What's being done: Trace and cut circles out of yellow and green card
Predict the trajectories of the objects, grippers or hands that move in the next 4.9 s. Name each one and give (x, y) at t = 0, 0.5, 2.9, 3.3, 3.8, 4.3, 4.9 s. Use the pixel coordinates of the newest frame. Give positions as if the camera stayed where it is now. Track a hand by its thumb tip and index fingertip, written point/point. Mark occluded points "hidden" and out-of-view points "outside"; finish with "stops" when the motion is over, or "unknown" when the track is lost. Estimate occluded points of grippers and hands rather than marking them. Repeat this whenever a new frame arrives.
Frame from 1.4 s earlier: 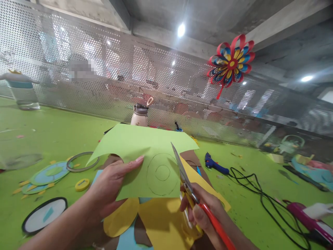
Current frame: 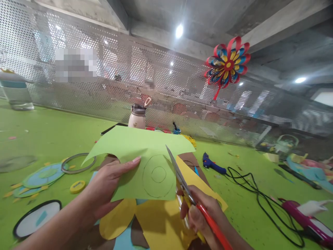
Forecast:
light green card with traced circles: (145, 158) (145, 161) (151, 167) (150, 166) (150, 167) stops
left hand: (143, 162)/(147, 158) (145, 163)/(148, 159) (146, 164)/(149, 164) (144, 163)/(147, 166) (145, 163)/(145, 166) stops

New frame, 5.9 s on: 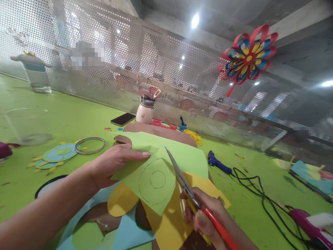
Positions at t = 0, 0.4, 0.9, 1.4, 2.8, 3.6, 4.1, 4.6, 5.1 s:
light green card with traced circles: (159, 162) (159, 162) (158, 162) (157, 163) (159, 163) (172, 151) (170, 145) (175, 146) (176, 153)
scissors with red and yellow handles: (194, 200) (194, 200) (193, 202) (193, 204) (197, 201) (193, 197) (199, 194) (197, 194) (196, 194)
left hand: (153, 156)/(157, 157) (153, 157)/(156, 158) (151, 157)/(155, 158) (150, 158)/(153, 163) (145, 135)/(154, 148) (166, 152)/(167, 147) (169, 147)/(170, 142) (169, 155)/(169, 147) (171, 160)/(172, 155)
right hand: (195, 215)/(181, 199) (193, 217)/(180, 199) (193, 220)/(180, 202) (191, 223)/(179, 204) (199, 200)/(181, 201) (183, 202)/(188, 212) (203, 198)/(187, 194) (205, 199)/(184, 194) (204, 198)/(181, 198)

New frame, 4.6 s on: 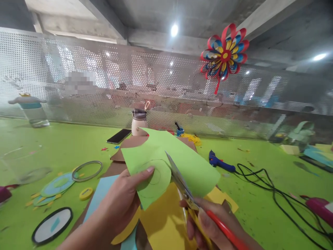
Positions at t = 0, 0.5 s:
left hand: (159, 170)/(160, 160) (161, 175)/(165, 168)

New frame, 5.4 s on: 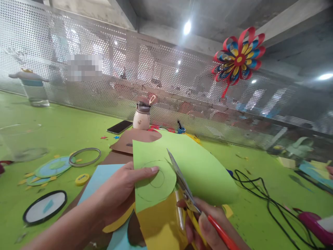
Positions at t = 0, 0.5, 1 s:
light green card with traced circles: (169, 165) (168, 167) (174, 160)

